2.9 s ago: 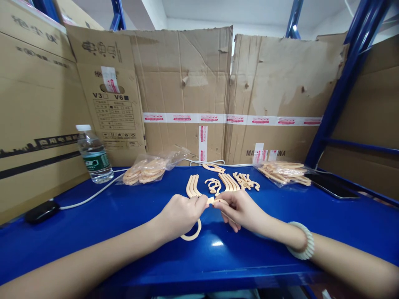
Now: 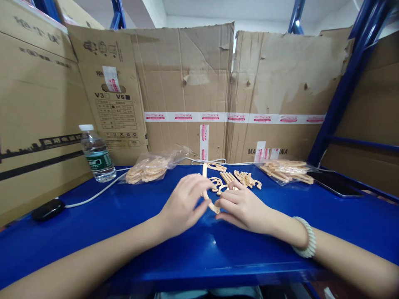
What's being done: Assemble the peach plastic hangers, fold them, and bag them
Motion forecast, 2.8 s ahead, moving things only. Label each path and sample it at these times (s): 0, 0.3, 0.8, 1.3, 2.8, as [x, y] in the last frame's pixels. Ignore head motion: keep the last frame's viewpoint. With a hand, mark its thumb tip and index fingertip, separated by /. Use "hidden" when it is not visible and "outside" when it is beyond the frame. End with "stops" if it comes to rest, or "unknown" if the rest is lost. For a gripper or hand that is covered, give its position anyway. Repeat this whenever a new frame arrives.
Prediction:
peach hanger arm with hook: [206, 193] [200, 194] [196, 202] [194, 198] [189, 184]
peach hanger hook: [221, 203] [222, 207] [221, 211] [223, 211] [216, 184]
left hand: [208, 199]/[216, 191] [215, 212]/[217, 207] [212, 213]/[208, 217] [211, 213]/[208, 218] [204, 212]/[209, 194]
right hand: [216, 216]/[220, 212] [216, 216]/[221, 213] [215, 219]/[223, 213] [215, 223]/[220, 217] [237, 181]/[231, 175]

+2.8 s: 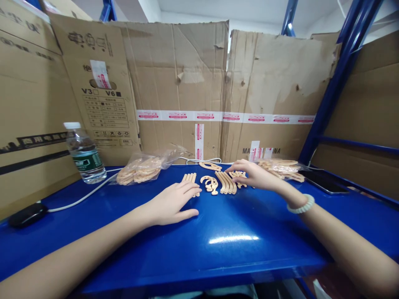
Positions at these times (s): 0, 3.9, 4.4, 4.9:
right hand: [231, 180]/[226, 174] [256, 188]/[239, 174] [248, 177]/[239, 170] [219, 167]/[221, 166]

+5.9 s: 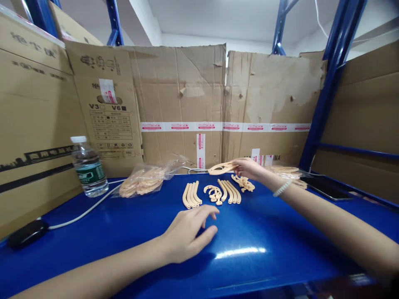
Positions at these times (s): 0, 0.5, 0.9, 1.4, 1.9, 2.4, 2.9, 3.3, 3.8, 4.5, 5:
peach folding hanger: [222, 168] [216, 203] [215, 201] [208, 197] [210, 207] [206, 225] [202, 239] [200, 242] [198, 239] [198, 223] [200, 223]
small peach hanger clip: hidden hidden hidden hidden [236, 180] [237, 195] [238, 212] [240, 229] [249, 232] [254, 176] [255, 182]
left hand: [213, 227]/[219, 214] [210, 208]/[207, 192] [208, 202]/[205, 202] [193, 188]/[194, 197] [211, 207]/[212, 210] [218, 212]/[210, 212] [214, 216]/[213, 227] [214, 218]/[209, 231] [214, 215]/[207, 230] [208, 197]/[210, 203] [207, 197]/[211, 200]
right hand: [230, 164]/[228, 166] [224, 192]/[221, 189] [223, 196]/[224, 197] [227, 188]/[231, 190] [224, 201]/[226, 195] [221, 206]/[220, 207] [223, 216]/[216, 220] [222, 221]/[221, 225] [225, 217]/[223, 222] [258, 182]/[252, 182] [258, 183]/[254, 182]

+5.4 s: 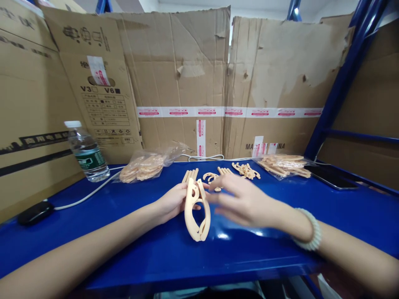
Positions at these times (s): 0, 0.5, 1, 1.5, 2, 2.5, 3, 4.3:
peach folding hanger: [197, 210] [201, 197] [200, 194] [200, 193] [194, 189] [196, 192] stops
curved peach hanger arm: hidden hidden hidden [233, 188] [249, 170] [239, 178] [240, 180] [234, 174]
left hand: [202, 190]/[208, 187] [209, 194]/[210, 196] [204, 186]/[205, 191] [203, 181]/[198, 195] [193, 180]/[197, 189] [197, 182]/[198, 192] stops
right hand: [218, 208]/[207, 199] [212, 220]/[209, 220] [213, 209]/[209, 208] [218, 206]/[216, 207] [230, 179]/[223, 177] [243, 176]/[237, 179] [245, 185]/[237, 187] [229, 195]/[222, 184]

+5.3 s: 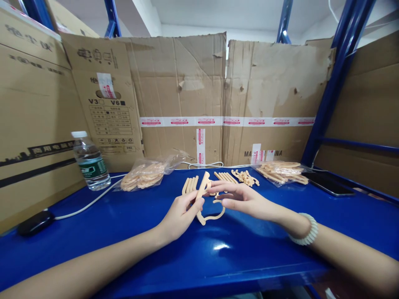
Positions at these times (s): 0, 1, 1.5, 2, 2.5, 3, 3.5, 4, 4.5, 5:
peach folding hanger: [204, 202] [199, 208] [198, 215] [197, 215] [193, 214] [193, 217] [200, 212] [199, 208] [201, 201] [198, 208]
small peach hanger clip: hidden hidden [218, 211] [218, 212] [217, 204] [246, 170] [239, 174] hidden hidden hidden
left hand: [205, 199]/[205, 208] [202, 196]/[206, 200] [208, 212]/[207, 212] [209, 215]/[204, 214] [205, 203]/[201, 210] [200, 192]/[202, 193] [200, 190]/[200, 192] [198, 188]/[198, 189] [192, 183]/[185, 171] [209, 216]/[209, 217]
right hand: [222, 205]/[209, 193] [220, 188]/[224, 186] [214, 211]/[214, 224] [213, 215]/[222, 225] [216, 206]/[224, 218] [246, 168]/[243, 172] [241, 175]/[233, 174] [213, 225]/[210, 223] [215, 215]/[215, 212] [213, 222]/[216, 215]

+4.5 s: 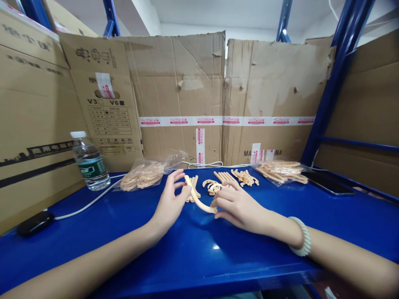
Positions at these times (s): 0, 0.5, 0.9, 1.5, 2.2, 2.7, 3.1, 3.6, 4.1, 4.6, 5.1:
peach folding hanger: [199, 200] [197, 208] [194, 209] [185, 184] [182, 191] [183, 185] [183, 185] [183, 185] hidden hidden hidden
peach hanger hook: [218, 206] [219, 212] [218, 217] [223, 192] [214, 186] [213, 187] [213, 187] [213, 187] hidden hidden hidden
row of peach hanger arms: [193, 187] [193, 187] [193, 187] [193, 187] [193, 187] [193, 187] [193, 187] [190, 179] [188, 176] [188, 173] [190, 171]
pile of peach hanger hooks: [212, 186] [212, 186] [212, 186] [212, 186] [212, 186] [212, 186] [212, 186] [212, 186] [207, 184] [206, 177] [206, 176]
left hand: [191, 183]/[184, 171] [208, 216]/[209, 216] [204, 224]/[204, 229] [188, 198]/[198, 206] [179, 197]/[192, 197] [204, 220]/[204, 194] [204, 218]/[203, 194] [202, 209]/[199, 188] [198, 192]/[198, 183] [197, 186]/[197, 180] [200, 181]/[198, 177]
right hand: [214, 214]/[214, 212] [213, 221]/[215, 215] [211, 234]/[214, 223] [217, 196]/[219, 195] [215, 192]/[214, 192] [241, 177]/[234, 173] [252, 188]/[237, 177] [248, 184]/[237, 179] [212, 198]/[207, 194] [209, 181]/[205, 173] [217, 179]/[219, 179]

